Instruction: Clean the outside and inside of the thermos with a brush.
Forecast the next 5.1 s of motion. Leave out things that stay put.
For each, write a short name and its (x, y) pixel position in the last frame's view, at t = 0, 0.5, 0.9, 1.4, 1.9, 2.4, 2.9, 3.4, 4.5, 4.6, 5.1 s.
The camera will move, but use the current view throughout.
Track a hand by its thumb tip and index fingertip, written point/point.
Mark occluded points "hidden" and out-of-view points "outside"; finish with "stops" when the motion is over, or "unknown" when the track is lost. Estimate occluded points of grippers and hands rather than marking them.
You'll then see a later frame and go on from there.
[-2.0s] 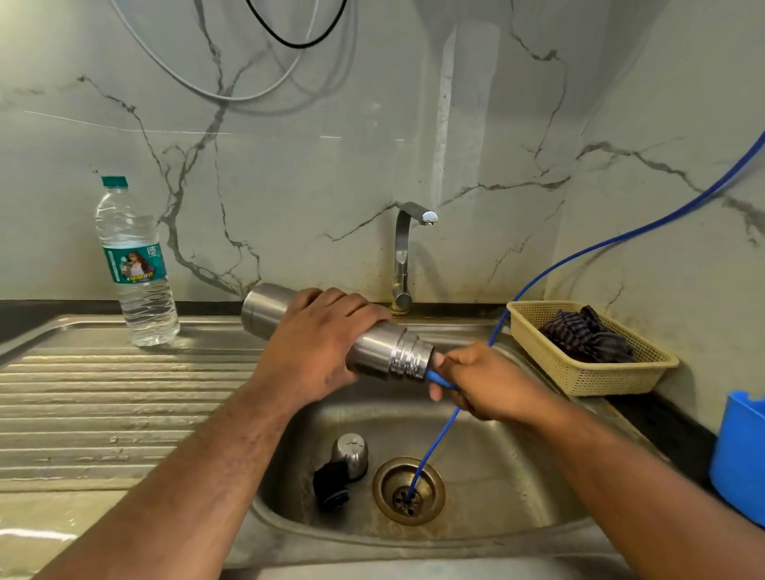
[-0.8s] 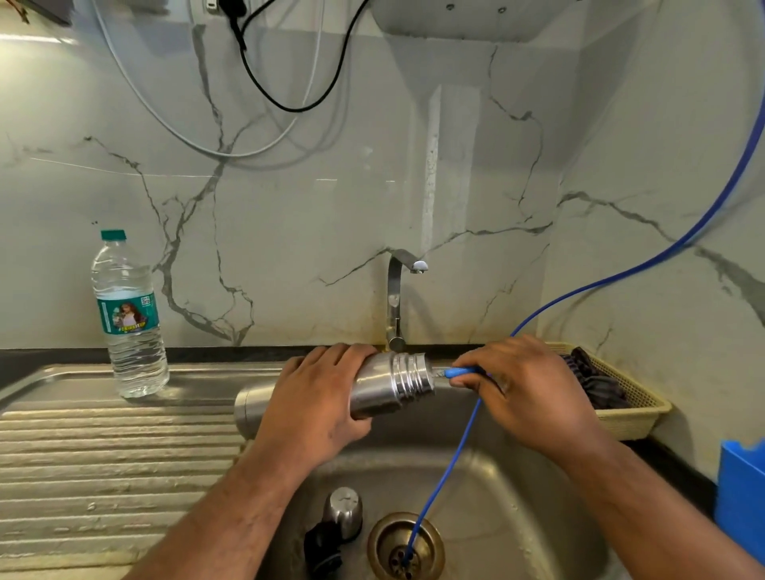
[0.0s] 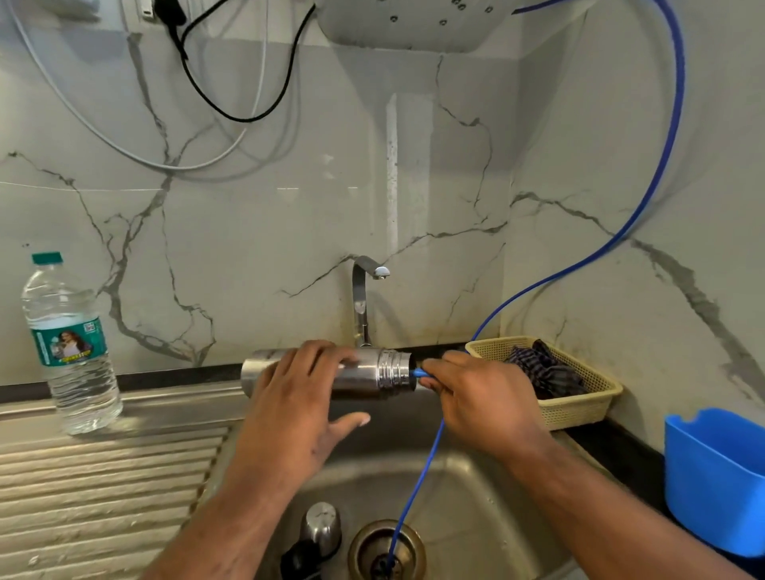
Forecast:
stainless steel thermos: (335, 372) (323, 381) (321, 428) (296, 398) (289, 396) (283, 391) (325, 400) (334, 381) (327, 401) (302, 394) (289, 394)
blue and white bottle brush: (420, 373) (418, 380) (411, 387) (422, 363) (416, 361) (413, 368) (428, 363) (426, 366) (426, 365) (431, 351) (420, 352)
left hand: (371, 426)/(352, 351) (387, 437)/(366, 350) (344, 471)/(335, 398) (327, 429)/(323, 353) (317, 424)/(314, 348) (315, 431)/(318, 350) (355, 379)/(340, 344) (374, 408)/(343, 337) (367, 435)/(355, 354) (348, 426)/(334, 348) (332, 423)/(316, 349)
right hand: (428, 378)/(429, 378) (423, 379)/(422, 381) (441, 383)/(432, 374) (458, 358)/(450, 350) (457, 354)/(449, 348) (441, 361)/(445, 367) (436, 353)/(440, 352) (432, 364)/(443, 368) (429, 358)/(425, 353) (468, 338)/(460, 332) (457, 339)/(459, 341)

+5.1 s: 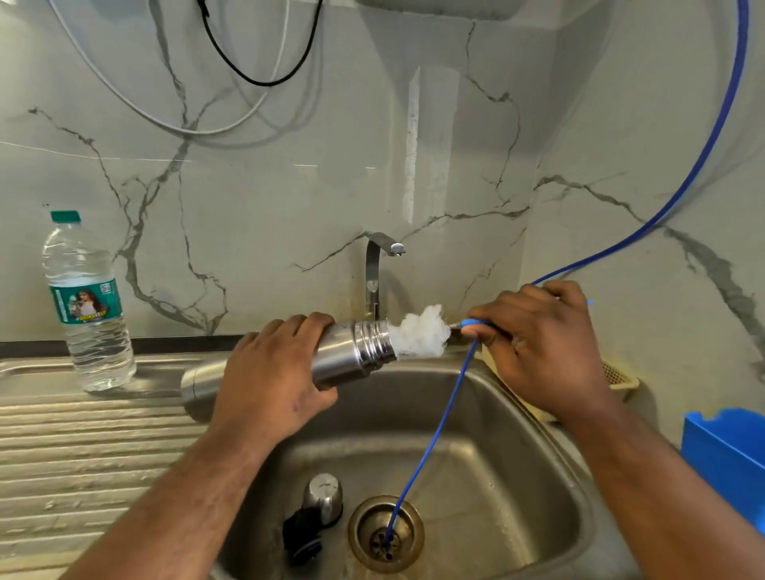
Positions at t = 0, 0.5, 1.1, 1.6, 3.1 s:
stainless steel thermos: (299, 365) (282, 349) (253, 332) (326, 315) (349, 381)
blue and white bottle brush: (433, 331) (449, 314) (442, 308) (319, 315) (383, 280)
left hand: (340, 396)/(327, 322) (321, 385)/(303, 311) (288, 376)/(277, 295) (350, 363)/(321, 345) (387, 404)/(372, 347)
right hand: (473, 319)/(474, 322) (511, 304)/(510, 306) (528, 296)/(527, 291) (417, 328)/(425, 337) (454, 328)/(460, 377)

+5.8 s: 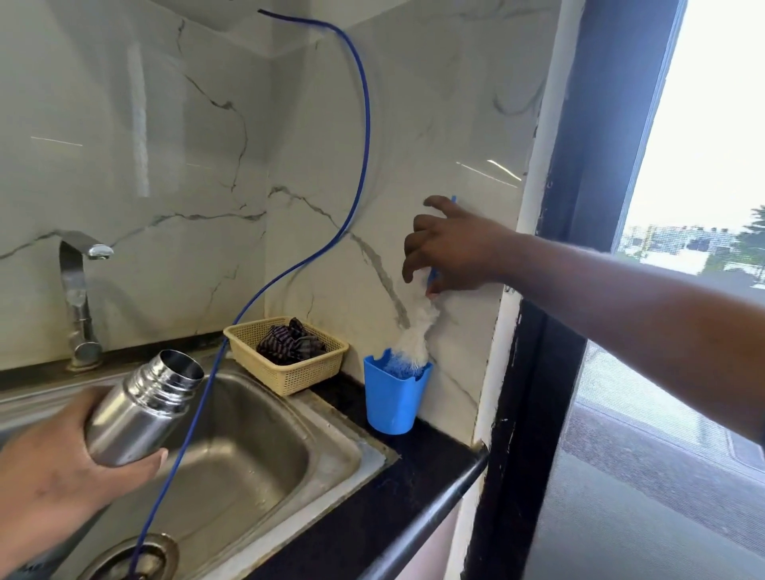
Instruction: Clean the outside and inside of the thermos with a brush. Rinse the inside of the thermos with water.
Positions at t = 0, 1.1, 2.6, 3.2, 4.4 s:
stainless steel thermos: (108, 448) (44, 435) (111, 439) (121, 394) (124, 414)
blue and white bottle brush: (417, 329) (390, 363) stops
left hand: (147, 470)/(111, 411) (97, 381)/(35, 373) (76, 369)/(93, 310) (131, 381)/(101, 392) (83, 337)/(98, 343)
right hand: (430, 291)/(407, 275) (39, 469)/(34, 425) (74, 445)/(113, 428) (97, 379)/(115, 391) (80, 439)/(120, 403)

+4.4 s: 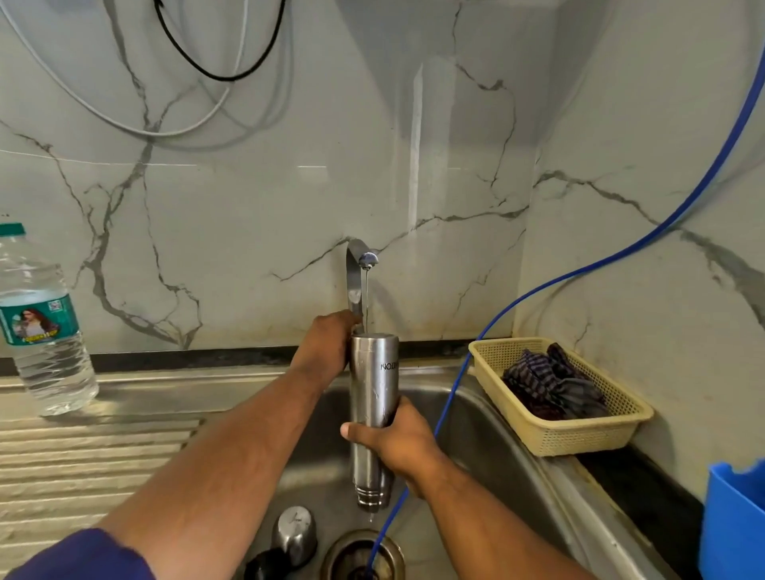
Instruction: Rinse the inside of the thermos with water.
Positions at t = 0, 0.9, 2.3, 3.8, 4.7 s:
stainless steel thermos: (374, 416) (364, 421) (360, 428) (357, 374) (363, 435)
left hand: (353, 336)/(362, 344) (369, 350)/(359, 362) (384, 332)/(371, 328) (316, 347)/(295, 353) (384, 488)/(359, 452)
right hand: (341, 432)/(373, 402) (341, 428)/(374, 403) (338, 489)/(346, 466) (385, 370)/(414, 368) (335, 407)/(371, 369)

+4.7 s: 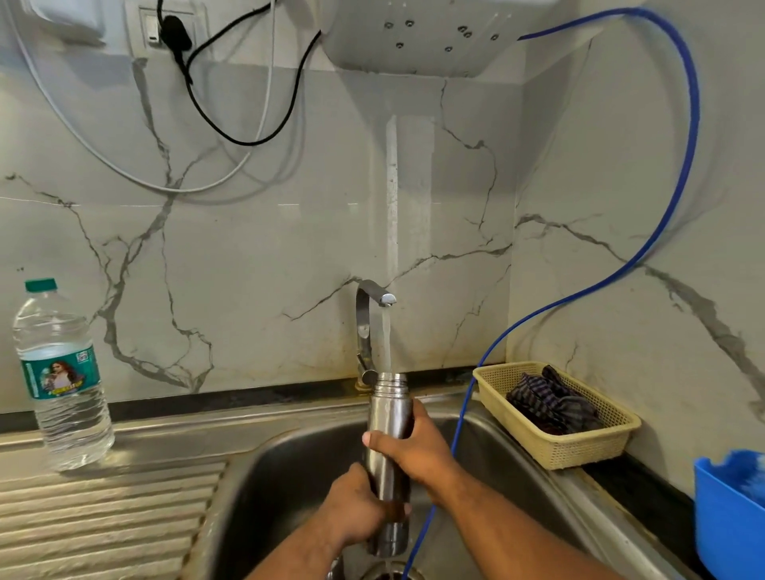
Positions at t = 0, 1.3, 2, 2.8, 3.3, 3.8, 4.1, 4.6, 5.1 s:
stainless steel thermos: (388, 463) (385, 443) (383, 420) (396, 463) (365, 412) (389, 420) (396, 424) (403, 422) (396, 423)
left hand: (415, 512)/(382, 482) (385, 502)/(348, 442) (359, 506)/(346, 442) (408, 422)/(379, 374) (317, 394)/(306, 406) (358, 397)/(332, 375) (392, 376)/(360, 350) (421, 392)/(381, 343) (412, 391)/(367, 338)
right hand: (362, 438)/(389, 400) (362, 440)/(394, 402) (405, 369)/(422, 367) (417, 480)/(408, 499) (427, 392)/(424, 423) (443, 430)/(426, 460) (433, 458)/(413, 492) (419, 460)/(394, 476) (410, 437)/(391, 470)

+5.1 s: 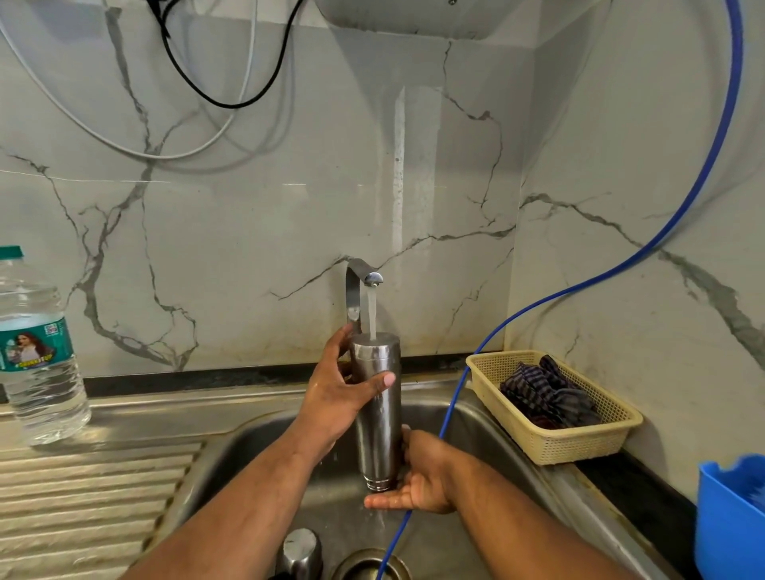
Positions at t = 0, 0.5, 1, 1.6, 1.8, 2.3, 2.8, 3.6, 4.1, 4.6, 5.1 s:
stainless steel thermos: (378, 410) (349, 432) (365, 457) (366, 459) (367, 478) (369, 425) (369, 424) (375, 437) (386, 429) (376, 464) (372, 464)
left hand: (396, 377)/(352, 320) (335, 459)/(312, 407) (380, 528)/(348, 488) (346, 520)/(334, 475) (340, 514)/(324, 466) (335, 505)/(320, 458) (332, 506)/(317, 459) (333, 503)/(316, 460) (315, 445)/(302, 432) (295, 509)/(304, 481) (373, 550)/(360, 447)
right hand: (396, 425)/(374, 458) (400, 403)/(400, 413) (333, 439)/(366, 421) (333, 456)/(368, 418) (335, 466)/(370, 428) (340, 440)/(373, 404) (340, 437)/(374, 405) (345, 450)/(378, 415) (355, 440)/(385, 399) (344, 484)/(371, 434) (341, 463)/(372, 424)

